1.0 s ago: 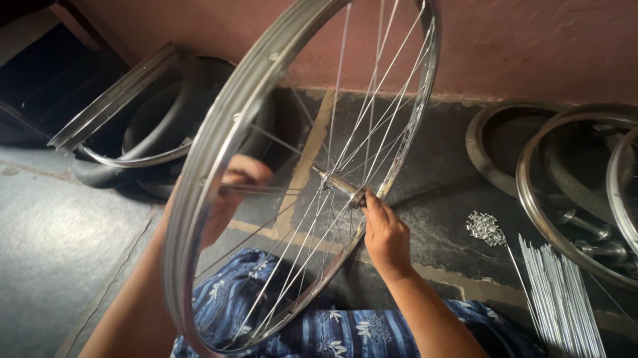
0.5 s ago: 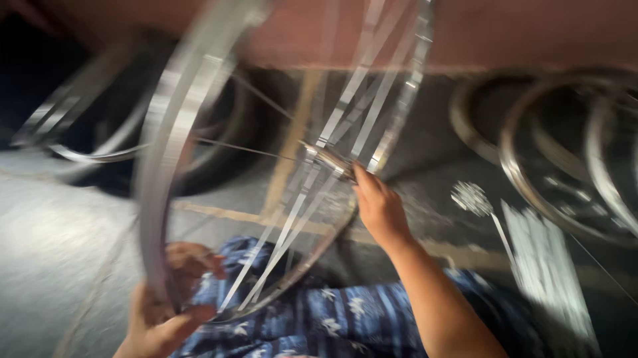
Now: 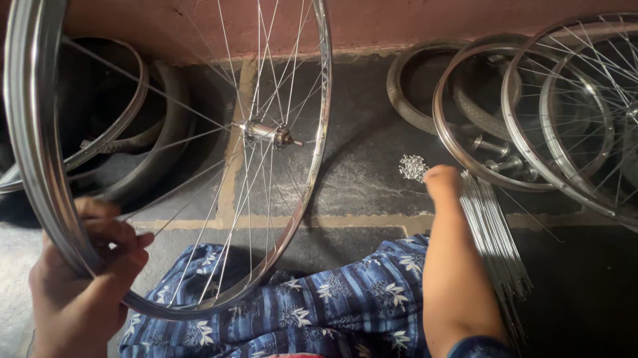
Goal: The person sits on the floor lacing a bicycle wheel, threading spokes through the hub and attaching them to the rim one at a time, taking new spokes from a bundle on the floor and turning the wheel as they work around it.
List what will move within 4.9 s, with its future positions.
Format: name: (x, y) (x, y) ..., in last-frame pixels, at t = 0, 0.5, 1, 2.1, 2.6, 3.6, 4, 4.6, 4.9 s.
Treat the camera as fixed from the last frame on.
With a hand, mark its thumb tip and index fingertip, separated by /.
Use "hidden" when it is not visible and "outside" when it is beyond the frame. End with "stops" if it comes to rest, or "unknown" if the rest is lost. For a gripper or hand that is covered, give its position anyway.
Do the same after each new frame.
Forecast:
partly laced silver bicycle wheel: (254, 131) (264, 128) (260, 127) (252, 151) (269, 166) (253, 172) (235, 186) (226, 188) (226, 187)
left hand: (139, 260)/(120, 236) (157, 243)/(151, 204) (159, 252)/(158, 211) (258, 217)/(240, 175) (279, 223)/(301, 204) (305, 185)/(317, 181) (306, 183)/(315, 177) (310, 182)/(318, 175) (315, 178)/(324, 171)
right hand: (427, 169)/(425, 168) (410, 165)/(413, 168) (419, 167)/(418, 172) (331, 269)/(329, 268) (311, 323)/(310, 318) (380, 247)/(376, 235) (315, 215)/(302, 208) (287, 216)/(275, 211) (297, 208)/(286, 203)

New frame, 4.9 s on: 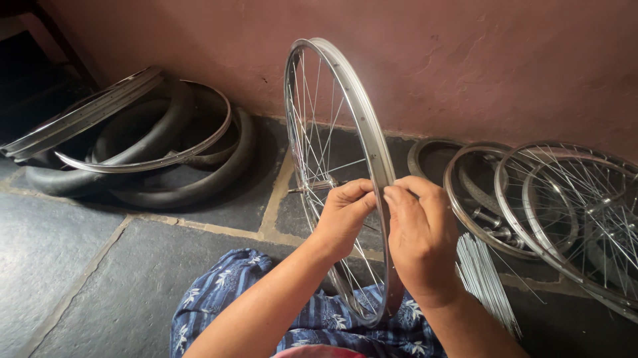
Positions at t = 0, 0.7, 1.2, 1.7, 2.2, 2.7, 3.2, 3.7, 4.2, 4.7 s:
partly laced silver bicycle wheel: (327, 184) (328, 183) (328, 184) (327, 181) (322, 182) (314, 185) (305, 189) (314, 183) (314, 182) (321, 177)
left hand: (379, 195)/(385, 192) (377, 202)/(383, 197) (378, 199)/(384, 195) (368, 200)/(374, 195) (376, 240)/(370, 192) (374, 251)/(364, 195) (373, 258)/(369, 198) (367, 267)/(365, 207) (368, 270)/(370, 214) (390, 251)/(384, 214)
right hand: (389, 196)/(390, 186) (394, 197)/(398, 188) (389, 195)/(392, 188) (390, 215)/(381, 201) (372, 203)/(375, 196) (371, 227)/(365, 209) (363, 231)/(360, 216) (362, 244)/(361, 233) (368, 251)/(363, 239) (401, 231)/(400, 224)

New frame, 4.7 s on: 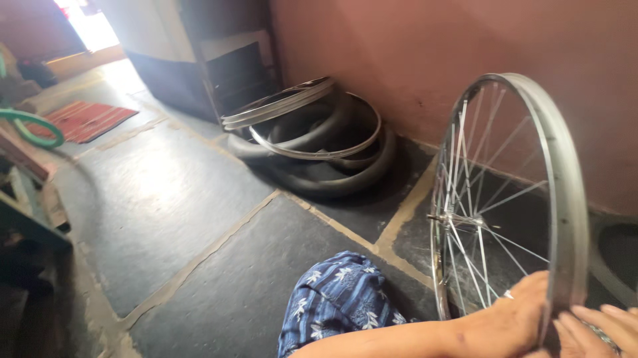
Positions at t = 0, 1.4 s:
left hand: (562, 347)/(565, 297) outside/(528, 304)
right hand: (562, 324)/(565, 314) (506, 337)/(516, 333)

